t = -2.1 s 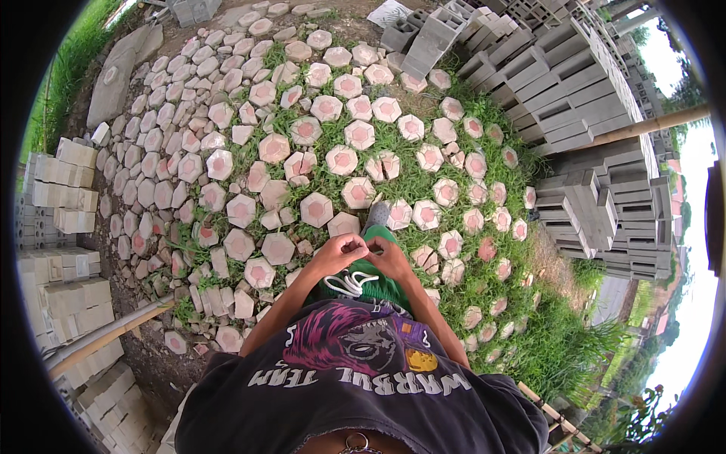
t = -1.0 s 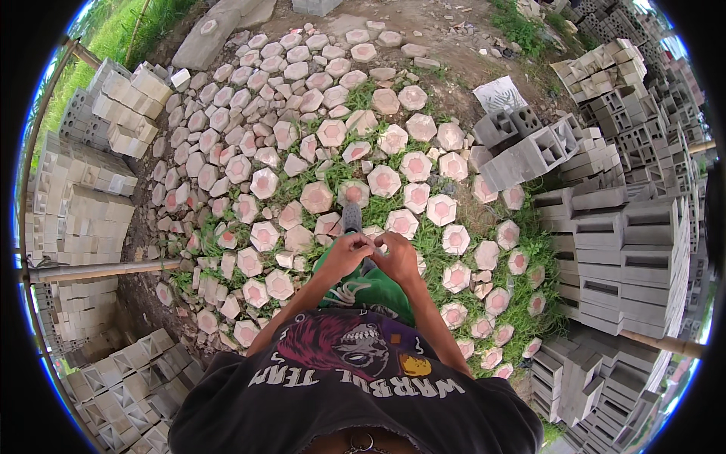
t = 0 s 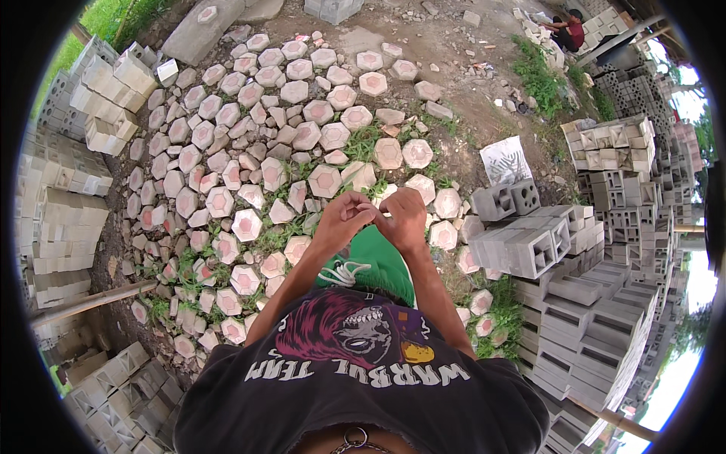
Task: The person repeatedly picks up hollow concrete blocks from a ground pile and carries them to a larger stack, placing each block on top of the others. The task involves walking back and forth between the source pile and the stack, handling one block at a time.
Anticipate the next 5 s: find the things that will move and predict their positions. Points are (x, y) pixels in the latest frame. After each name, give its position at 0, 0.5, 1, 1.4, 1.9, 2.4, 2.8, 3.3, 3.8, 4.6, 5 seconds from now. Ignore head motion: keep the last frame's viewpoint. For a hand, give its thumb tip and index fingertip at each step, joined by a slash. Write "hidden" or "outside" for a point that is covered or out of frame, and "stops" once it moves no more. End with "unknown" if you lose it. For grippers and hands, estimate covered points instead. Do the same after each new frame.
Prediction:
left hand: (370, 214)/(369, 205) (358, 120)/(356, 112) (360, 79)/(355, 80) (352, 46)/(348, 51) (316, 13)/(314, 16) outside/(327, 3) outside outside outside outside outside
right hand: (372, 209)/(387, 211) (355, 116)/(373, 113) (358, 75)/(365, 71) (356, 49)/(361, 46) (334, 13)/(345, 15) outside outside outside outside outside outside

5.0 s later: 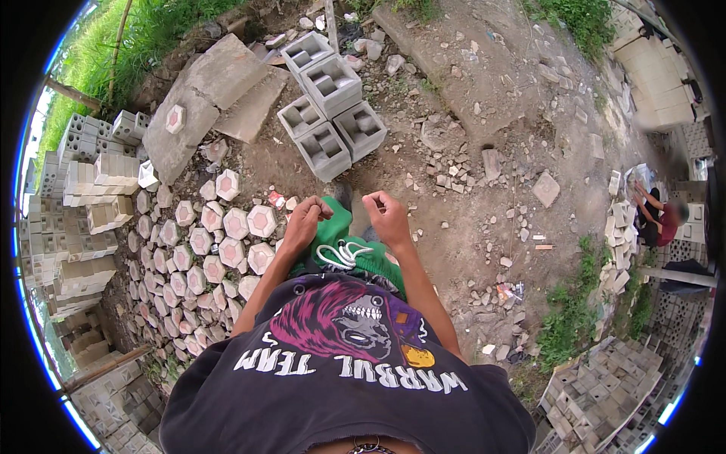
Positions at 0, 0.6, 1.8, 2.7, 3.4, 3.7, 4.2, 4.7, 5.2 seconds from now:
square gray hollow concrete block: (331, 84) (331, 84) (331, 84) (331, 84) (334, 86) (345, 92) stops
left hand: (318, 208)/(327, 213) (374, 172)/(376, 177) (338, 104)/(338, 103) (318, 117)/(328, 123) (328, 113)/(320, 123) (353, 124)/(351, 134) (327, 123)/(335, 131) (310, 105)/(317, 107) (316, 111)/(321, 111)
right hand: (367, 197)/(369, 201) (404, 167)/(404, 172) (367, 85)/(371, 87) (352, 59)/(355, 70) (341, 66)/(335, 75) (339, 69)/(337, 80) (353, 75)/(354, 86) (363, 81)/(360, 90) (365, 82)/(361, 90)

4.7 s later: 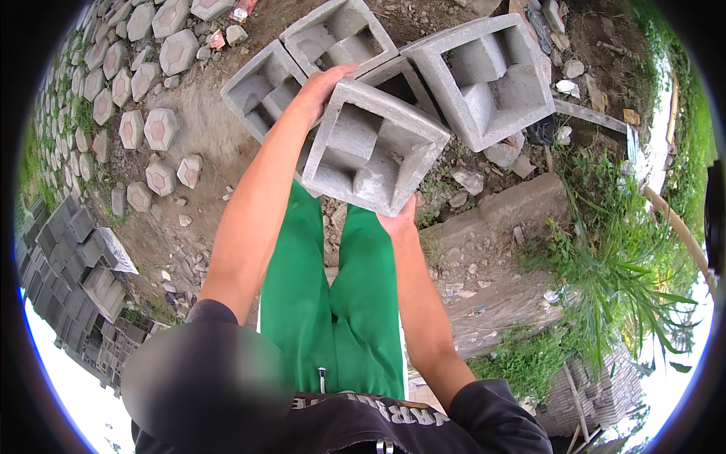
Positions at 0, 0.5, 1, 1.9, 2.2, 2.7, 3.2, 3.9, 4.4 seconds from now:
square gray hollow concrete block: (374, 148) (372, 158) (332, 308) (279, 333) (284, 355) (280, 398) (211, 394) (140, 361) (95, 306)
left hand: (351, 66)/(355, 77) (328, 84)/(336, 91) (243, 215)/(272, 241) (194, 228)/(242, 204) (198, 218)/(253, 195) (156, 286)/(200, 236) (153, 330)/(176, 292) (132, 318)/(133, 293) unknown
right hand: (407, 175)/(388, 165) (405, 176)/(390, 166) (426, 235)/(394, 240) (428, 242)/(353, 207) (445, 282)/(349, 244) (432, 323)/(293, 278) (162, 331)/(170, 316) (88, 298)/(106, 300) (68, 236)/(83, 240)

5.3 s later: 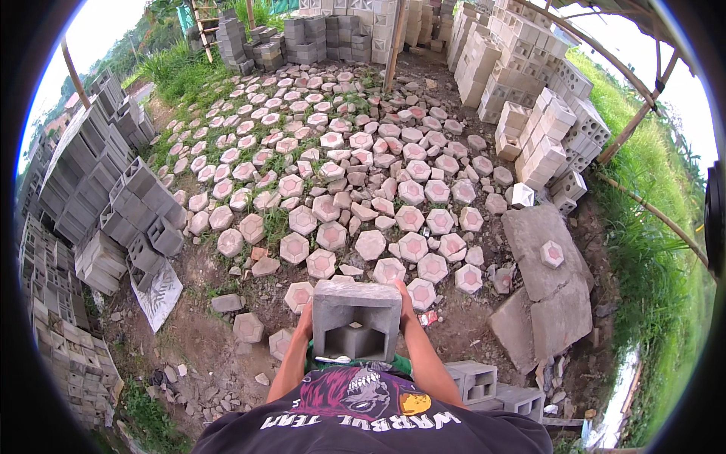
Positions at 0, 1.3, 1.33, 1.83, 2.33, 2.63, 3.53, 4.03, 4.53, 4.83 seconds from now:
square gray hollow concrete block: (356, 321) (290, 212) (290, 206) (300, 176) (291, 140) (279, 133) (269, 96) (278, 84) (285, 75) (280, 66)
right hand: (398, 278)/(380, 285) (317, 161)/(298, 182) (317, 154)/(297, 176) (315, 147)/(308, 153) (311, 125)/(303, 132) (298, 115)/(291, 122) (284, 87)/(278, 93) (290, 75)/(284, 80) (298, 69)/(293, 73) (295, 62)/(290, 66)

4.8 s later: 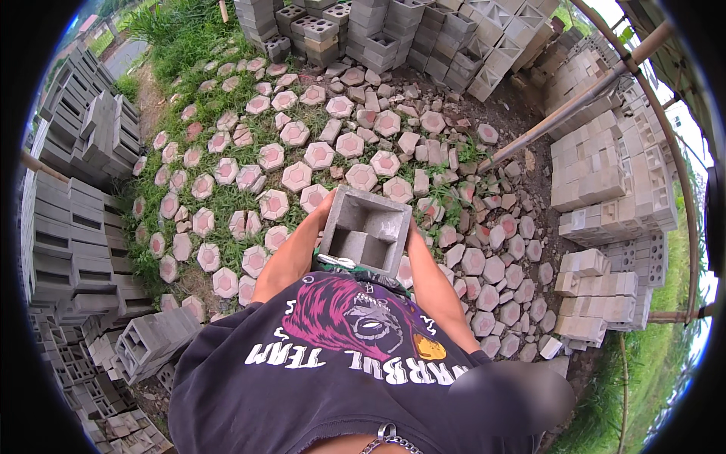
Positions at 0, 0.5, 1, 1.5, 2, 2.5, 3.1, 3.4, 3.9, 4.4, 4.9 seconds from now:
square gray hollow concrete block: (365, 232) (354, 209) (364, 166) (388, 120) (386, 85) (385, 72) (421, 68) (428, 70) (421, 51) (421, 29) (420, 37)
left hand: (344, 185)/(362, 200) (326, 165)/(343, 175) unknown
right hand: (395, 208)/(381, 211) (386, 186)/(372, 189) (392, 141)/(379, 143) (412, 103)/(400, 106) (405, 76)/(394, 81) (410, 57)/(400, 62) (432, 59)/(422, 64) (437, 59)/(428, 63) (432, 42)/(424, 47) (426, 20)/(419, 26) (421, 38)/(420, 46)

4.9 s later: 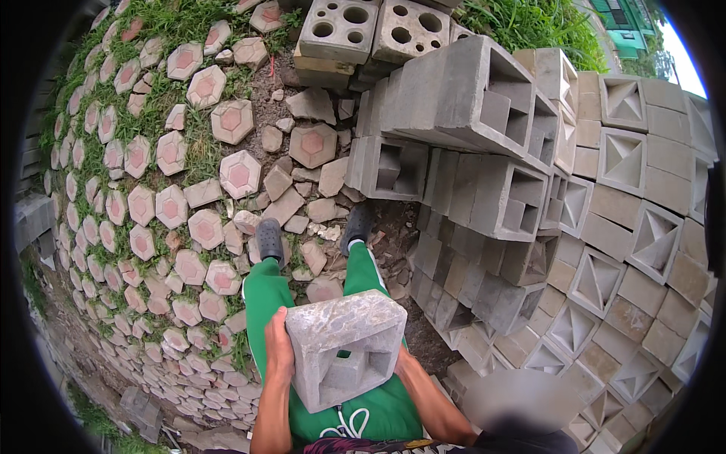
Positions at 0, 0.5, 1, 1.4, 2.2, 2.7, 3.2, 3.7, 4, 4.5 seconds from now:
square gray hollow concrete block: (346, 348) (375, 226) (373, 202) (380, 201) (378, 198) (381, 194) (390, 188) (399, 187) (402, 182) (407, 176)
left hand: (279, 304)/(294, 303) (345, 176)/(353, 189) (347, 158)/(355, 168) (351, 151)/(364, 160) (345, 161)/(347, 162) (375, 172)/(362, 159) (383, 160)/(370, 157) (391, 159)/(378, 155) (395, 158)/(375, 143) (397, 154)/(374, 143)
right hand: (385, 315)/(365, 316) (403, 230)/(389, 227) (410, 216)/(398, 212) (405, 215)/(391, 204) (415, 224)/(394, 212) (391, 213)/(386, 216) (402, 208)/(395, 210) (412, 199)/(406, 203) (413, 199)/(404, 199) (422, 199)/(414, 202)

